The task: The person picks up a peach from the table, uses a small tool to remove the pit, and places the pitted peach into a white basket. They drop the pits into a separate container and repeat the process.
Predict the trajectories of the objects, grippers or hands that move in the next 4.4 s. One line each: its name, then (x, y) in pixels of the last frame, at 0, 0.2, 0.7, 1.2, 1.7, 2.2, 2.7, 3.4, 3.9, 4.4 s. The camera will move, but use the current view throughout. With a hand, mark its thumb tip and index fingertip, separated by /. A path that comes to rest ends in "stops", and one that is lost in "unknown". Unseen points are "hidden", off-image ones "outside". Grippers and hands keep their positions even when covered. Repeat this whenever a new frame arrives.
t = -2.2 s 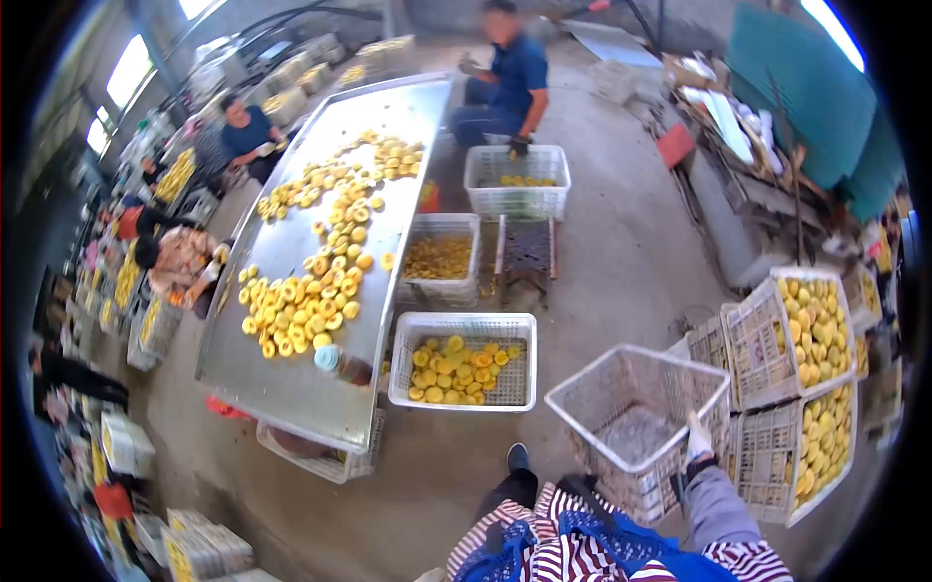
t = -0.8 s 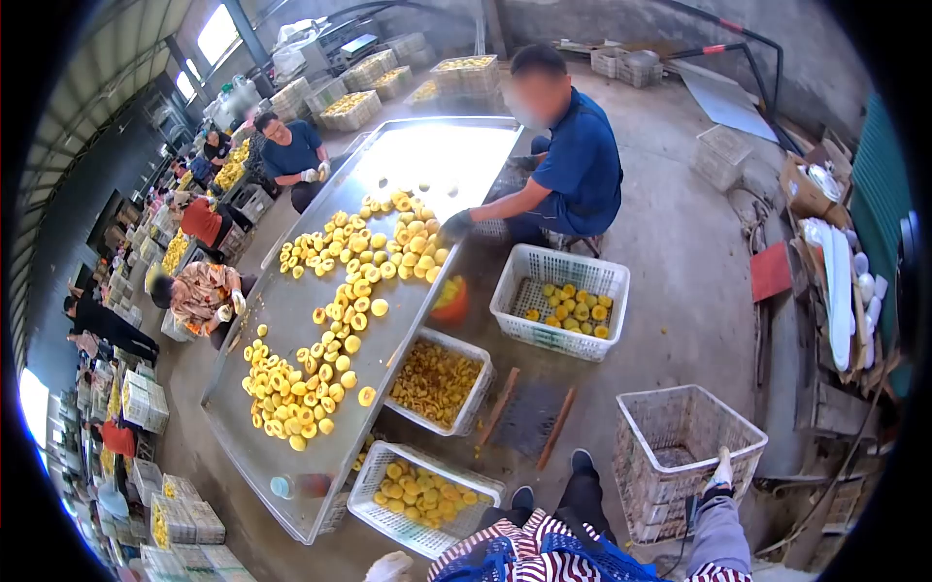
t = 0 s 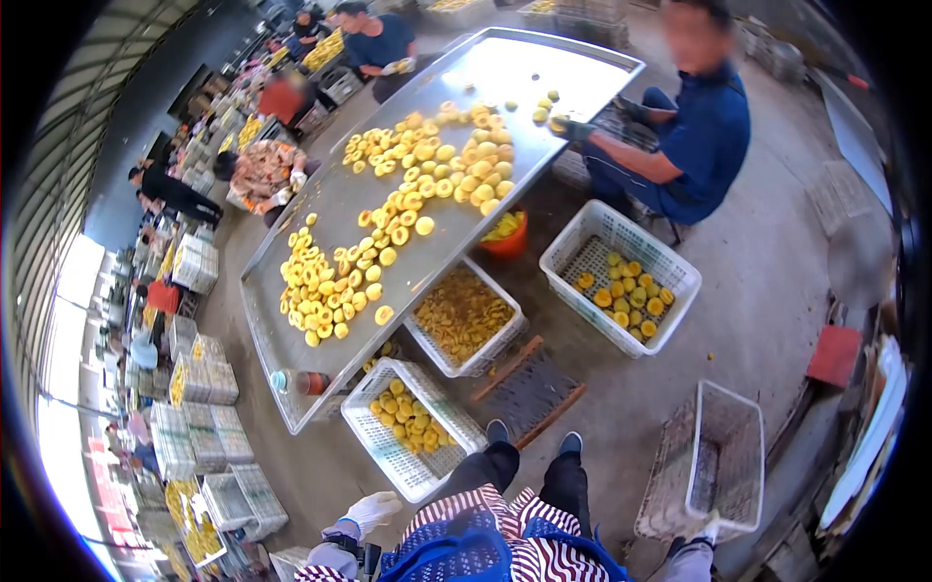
empty worn plastic crate: (706, 463) (690, 479) hidden hidden hidden hidden hidden hidden hidden hidden
wooden-handled pitting tool: hidden hidden (418, 282) (418, 282) (418, 282) (413, 292) (416, 289) (416, 282) (418, 246) (421, 253)
left hand: (399, 503)/(399, 500) (406, 507)/(409, 507) (369, 449)/(374, 457) (354, 363)/(359, 364) (378, 300)/(366, 296) (384, 302)/(374, 301) (395, 321)/(376, 315) (404, 328)/(379, 314) (400, 324)/(378, 313) (364, 294)/(353, 292)
right hand: (718, 510)/(708, 513) (709, 495)/(701, 508) (545, 374)/(548, 383) (413, 306)/(424, 308) (414, 278)/(416, 273) (414, 283)/(421, 280) (417, 284)/(424, 278) (421, 277)/(423, 274) (420, 257)/(423, 257) (422, 259)/(429, 256)

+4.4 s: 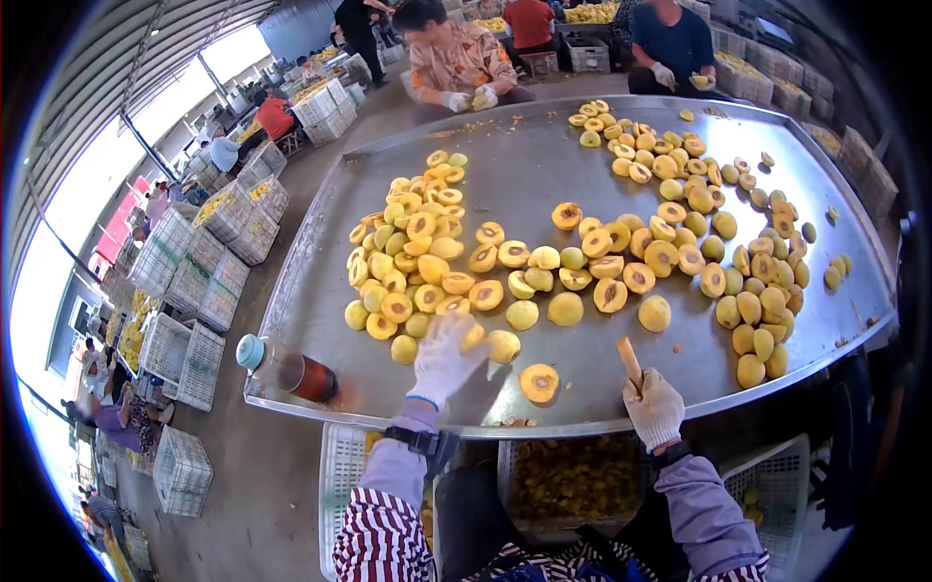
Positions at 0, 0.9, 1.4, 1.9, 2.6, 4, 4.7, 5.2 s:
wooden-handled pitting tool: (631, 364) (630, 363) (632, 362) (639, 361) hidden (517, 540) (557, 556) (560, 550)
yellow peach half: hidden hidden (591, 287) (534, 371) (507, 516) (497, 540) (581, 543) (541, 499)
left hand: (489, 351)/(470, 326) (559, 326)/(551, 292) (596, 300)/(581, 275) (545, 386)/(543, 351) (516, 537)/(513, 489) (452, 538)/(495, 500) (573, 535)/(587, 516) (511, 469)/(544, 461)
right hand: (630, 382)/(642, 383) (634, 380)/(642, 385) (633, 380)/(643, 385) (632, 388)/(640, 390) (544, 526)/(549, 495) (503, 568)/(527, 554) (563, 562)/outside (578, 567)/outside

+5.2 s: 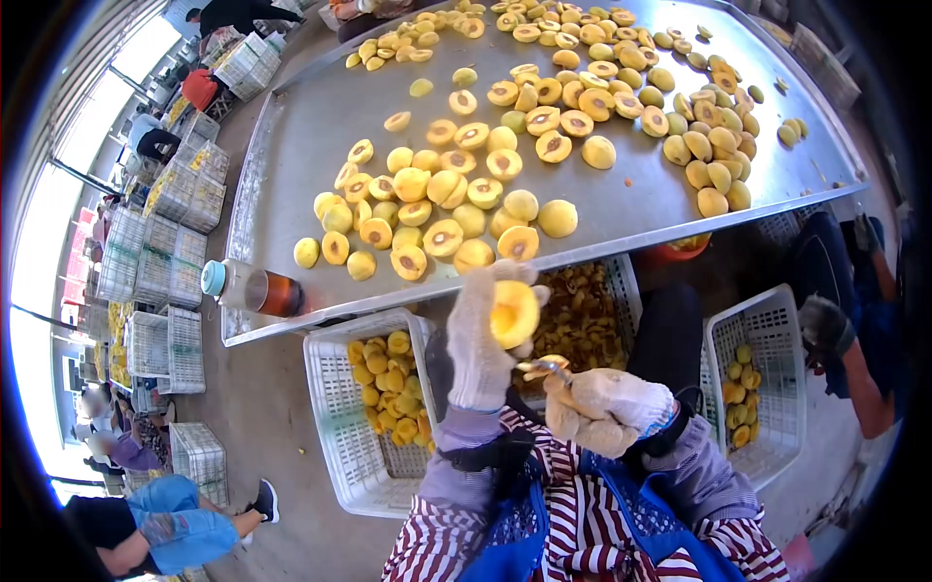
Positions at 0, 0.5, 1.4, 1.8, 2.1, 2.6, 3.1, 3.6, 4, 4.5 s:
wooden-handled pitting tool: (550, 371) (567, 349) (658, 289) (672, 282) (677, 281) (713, 303) (720, 313) (709, 311) (706, 310) (701, 299)
left hand: (469, 275)/(506, 273) (535, 320)/(533, 297) (477, 232)/(459, 208) (608, 337)/(607, 332) (629, 343)/(629, 340) (612, 360)/(612, 352) (578, 348)/(582, 344) (550, 336)/(557, 332) (552, 327)/(558, 325) (590, 293)/(594, 276)
right hand: (574, 381)/(563, 426) (563, 361)/(577, 372) (656, 299)/(658, 315) (671, 292)/(664, 309) (680, 289)/(677, 311) (712, 307)/(702, 327) (716, 322)/(707, 333) (707, 321)/(700, 331) (706, 322)/(698, 329) (702, 310)/(695, 323)

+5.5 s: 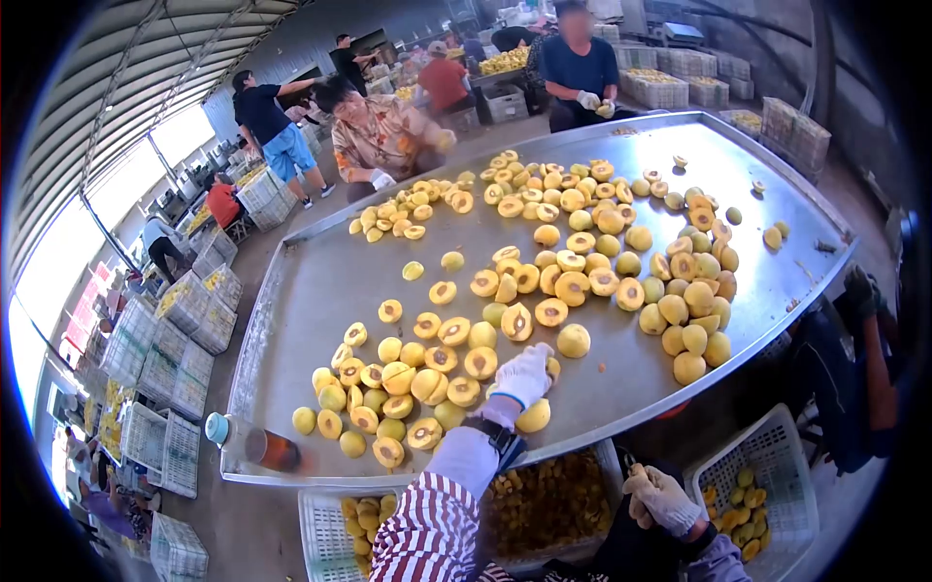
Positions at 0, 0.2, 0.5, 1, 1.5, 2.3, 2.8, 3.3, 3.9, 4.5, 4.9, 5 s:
wooden-handled pitting tool: (633, 466) (633, 470) (589, 501) (534, 533) (530, 544) (524, 570) (507, 567) (531, 532) (541, 521) (522, 533) (533, 529) (545, 524)
yellow peach half: (549, 370) (537, 385) (507, 469) (513, 529) (526, 531) (530, 556) (498, 548) hidden hidden hidden hidden hidden
yellow peach half: (491, 438) (491, 438) (491, 438) (491, 438) (491, 438) (491, 438) (491, 438) (491, 438) (491, 485) (514, 512) (523, 517) (527, 508)
left hand: (552, 375)/(547, 353) (544, 384)/(539, 368) (481, 441)/(515, 429) (476, 499)/(531, 491) (525, 497)/(546, 496) (530, 539)/(539, 519) (456, 515)/(505, 508) (489, 450)/(469, 428) (485, 479)/(498, 451) (483, 513)/(504, 485) (494, 501)/(522, 471) (505, 501)/(528, 474)
right hand: (631, 480)/(632, 490) (626, 485)/(632, 488) (584, 520)/(585, 514) (518, 555)/(547, 541) (512, 565)/(530, 554) (527, 575)/outside (522, 579)/outside (523, 549)/(529, 555) (521, 541)/(540, 533) (503, 554)/(523, 544) (519, 550)/(521, 549) (524, 544)/(529, 542)

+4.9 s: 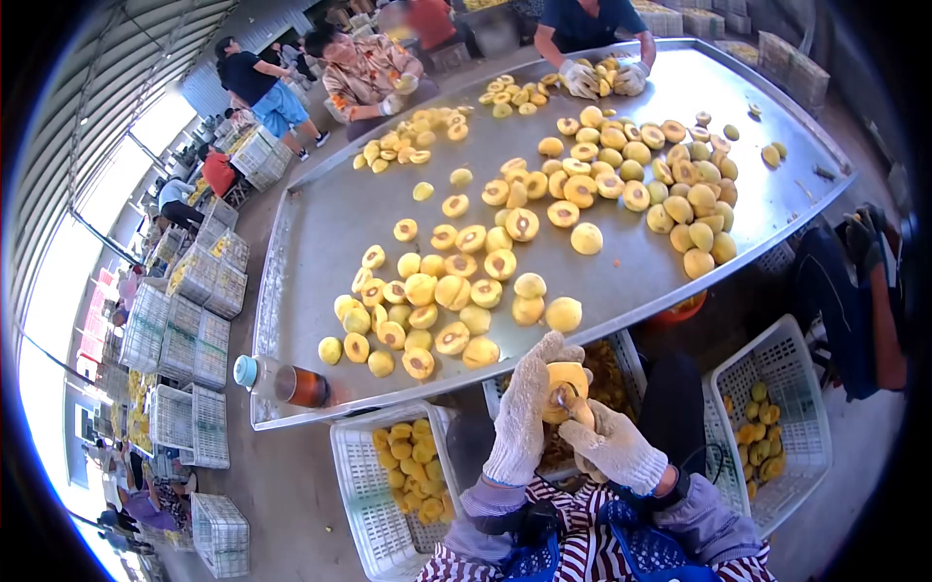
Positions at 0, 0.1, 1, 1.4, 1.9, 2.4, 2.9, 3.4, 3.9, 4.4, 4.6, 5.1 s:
wooden-handled pitting tool: (574, 404) (585, 397) (671, 367) (665, 358) (662, 354) (659, 355) (655, 349) (653, 350) (655, 358) (657, 374) (646, 391) (582, 431)
yellow peach half: (564, 390) (565, 383) (771, 208) hidden hidden hidden hidden hidden hidden hidden hidden hidden
yellow peach half: hidden hidden hidden hidden hidden hidden hidden (500, 234) (528, 251) (460, 286) (420, 355) (547, 404)
left hand: (536, 368)/(557, 345) (545, 371)/(561, 350) (633, 306)/(624, 283) (525, 214)/(515, 201) (602, 265)/(592, 251) (543, 218)/(530, 212) (469, 237)/(452, 224) (499, 257)/(488, 246) (533, 259)/(524, 237) (456, 292)/(456, 273) (408, 345)/(430, 327) (517, 392)/(531, 355)
right hand: (563, 426)/(564, 431) (568, 418)/(570, 421) (660, 376)/(663, 389) (656, 368)/(657, 377) (653, 362)/(654, 372) (649, 368)/(651, 374) (648, 359)/(649, 373) (644, 361)/(647, 371) (648, 366)/(648, 378) (647, 385)/(651, 390) (633, 402)/(637, 404) (565, 458)/(580, 448)

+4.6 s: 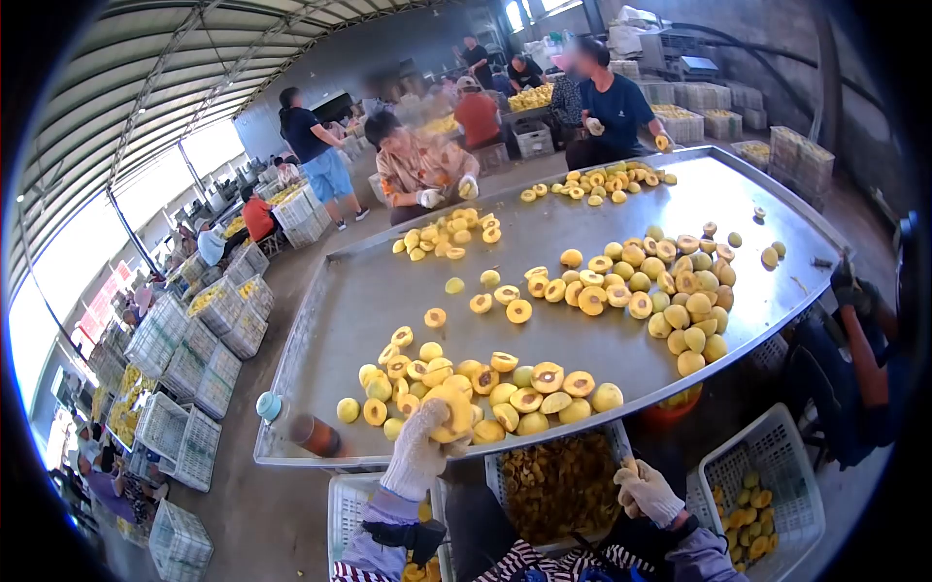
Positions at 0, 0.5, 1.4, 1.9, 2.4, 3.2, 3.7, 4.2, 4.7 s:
wooden-handled pitting tool: (629, 466) (569, 487) (558, 493) (572, 489) (576, 487) (578, 489) (587, 493) (574, 495) (581, 476)
yellow peach half: (447, 413) (543, 460) (547, 477) (561, 472) (551, 466) (564, 464) (586, 463) (584, 477) (454, 475)
left hand: (439, 404)/(457, 395) (521, 447)/(534, 425) (520, 462)/(545, 444) (547, 449)/(562, 431) (525, 452)/(539, 433) (547, 475)/(551, 442) (575, 465)/(580, 445) (556, 461)/(589, 449) (441, 460)/(451, 450)
right hand: (617, 474)/(621, 477) (554, 506)/(567, 503) (543, 513)/(567, 505) (555, 506)/(568, 502) (558, 503)/(571, 488) (561, 506)/(557, 508) (570, 503)/(570, 528) (581, 493)/(589, 539) (583, 482)/(575, 511)

